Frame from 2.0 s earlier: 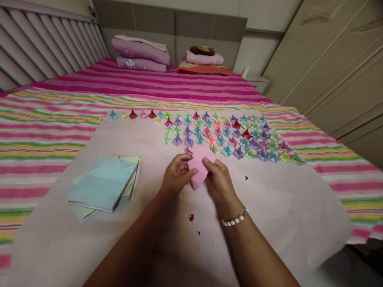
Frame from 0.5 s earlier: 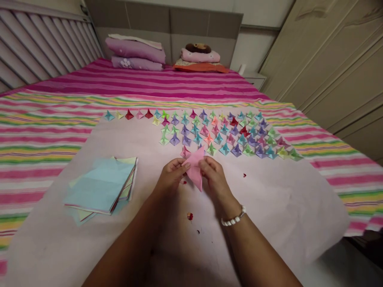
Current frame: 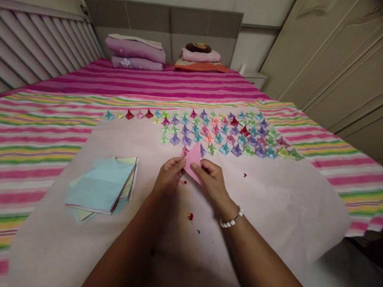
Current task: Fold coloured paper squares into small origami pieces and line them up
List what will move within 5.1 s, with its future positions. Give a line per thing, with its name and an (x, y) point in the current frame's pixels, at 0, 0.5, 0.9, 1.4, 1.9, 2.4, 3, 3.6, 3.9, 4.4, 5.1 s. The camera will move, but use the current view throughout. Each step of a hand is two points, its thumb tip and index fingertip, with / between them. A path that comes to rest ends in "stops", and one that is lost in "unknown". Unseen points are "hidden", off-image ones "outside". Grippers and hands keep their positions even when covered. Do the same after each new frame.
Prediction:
pink origami paper: (193, 163) (194, 167) (195, 171) (195, 171) (194, 171) (196, 175) (196, 169) (194, 167) (191, 166) (189, 164) (191, 171)
left hand: (187, 160)/(186, 160) (192, 160)/(197, 167) (193, 164)/(199, 169) (193, 163)/(199, 166) (193, 163)/(201, 168) (195, 166)/(201, 166) (191, 164)/(195, 162) (188, 162)/(190, 156) (195, 169)/(187, 153) (192, 169)/(184, 157) (189, 172)/(185, 161)
right hand: (192, 164)/(203, 176) (202, 156)/(199, 173) (202, 156)/(201, 172) (200, 160)/(202, 172) (201, 158)/(201, 170) (204, 157)/(204, 171) (199, 165)/(199, 167) (195, 167)/(195, 170) (195, 168)/(195, 172) (197, 167)/(189, 164) (200, 168)/(192, 163)

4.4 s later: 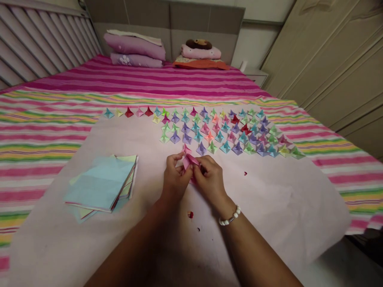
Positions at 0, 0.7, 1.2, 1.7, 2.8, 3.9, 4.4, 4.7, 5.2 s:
pink origami paper: (190, 163) (191, 169) (194, 169) (199, 158) (193, 160) (192, 162) (191, 163) (189, 162) (193, 159)
left hand: (192, 167)/(184, 155) (189, 171)/(186, 159) (191, 169)/(192, 159) (197, 170)/(197, 159) (192, 170)/(188, 156) (188, 168)/(196, 161) (195, 172)/(197, 159) (189, 160)/(183, 150) (192, 164)/(190, 162)
right hand: (197, 165)/(189, 162) (200, 166)/(192, 161) (203, 165)/(199, 160) (206, 158)/(207, 158) (193, 170)/(191, 168) (197, 161)/(200, 170) (199, 157)/(202, 169) (194, 159)/(198, 171) (193, 162)/(200, 169)

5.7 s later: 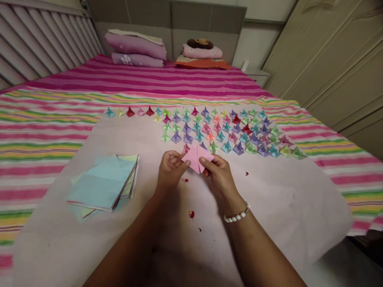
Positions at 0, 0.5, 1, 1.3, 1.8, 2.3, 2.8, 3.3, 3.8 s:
pink origami paper: (197, 158) (196, 162) (198, 163) (199, 167) (194, 163) (189, 154) (198, 162) (198, 161) (192, 163)
left hand: (192, 162)/(183, 157) (195, 166)/(192, 158) (196, 166)/(196, 166) (195, 165)/(192, 168) (201, 168)/(198, 163) (189, 157)/(187, 162) (194, 162)/(191, 170) (194, 163)/(191, 169) (196, 168)/(195, 160)
right hand: (200, 158)/(203, 164) (197, 162)/(200, 165) (197, 164)/(202, 154) (200, 161)/(200, 163) (203, 156)/(200, 156) (202, 159)/(200, 161) (203, 159)/(201, 162) (199, 163)/(199, 162) (196, 165)/(194, 166)

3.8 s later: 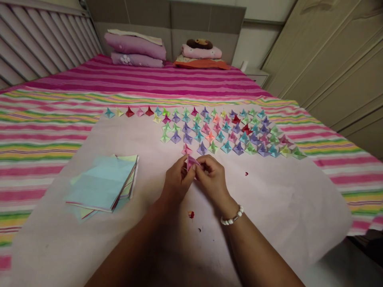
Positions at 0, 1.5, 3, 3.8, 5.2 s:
left hand: (196, 168)/(194, 160) (190, 161)/(187, 162) (191, 163)/(187, 157) (192, 165)/(192, 162) (193, 166)/(188, 149)
right hand: (196, 165)/(194, 166) (191, 165)/(193, 167) (191, 166)/(194, 155) (198, 165)/(197, 162) (199, 161)/(204, 148)

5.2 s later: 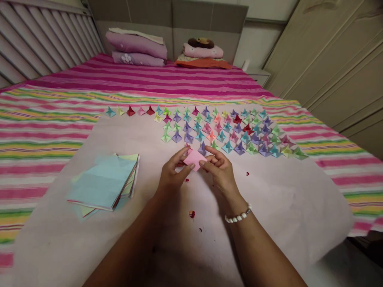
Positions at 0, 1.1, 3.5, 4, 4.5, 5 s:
left hand: (195, 165)/(189, 149) (195, 164)/(193, 167) (190, 157)/(188, 155) (191, 160)/(192, 157) (191, 160)/(191, 158) (192, 161)/(190, 160)
right hand: (201, 161)/(205, 147) (195, 164)/(197, 164) (225, 176)/(221, 170) (195, 162)/(192, 161) (197, 161)/(193, 161) (194, 167)/(192, 163)

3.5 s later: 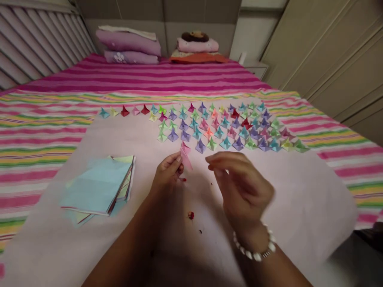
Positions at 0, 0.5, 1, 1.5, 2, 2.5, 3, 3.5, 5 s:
pink origami paper: (186, 159) (188, 163) (188, 162) (190, 164) (192, 163) (194, 162) (188, 157) (188, 164) (189, 163)
left hand: (185, 156)/(183, 154) (186, 159)/(188, 156) (186, 159)/(187, 156) (188, 160)/(186, 158) (194, 167)/(190, 157) (192, 171)/(198, 161) (189, 162)/(185, 158) (188, 159)/(185, 168) (192, 165)/(186, 163)
right hand: (220, 175)/(214, 169) (190, 161)/(187, 160) (192, 160)/(189, 160) (189, 166)/(188, 162) (192, 164)/(188, 161) (195, 161)/(193, 159) (190, 163)/(190, 163) (184, 167)/(190, 174) (191, 165)/(193, 160)

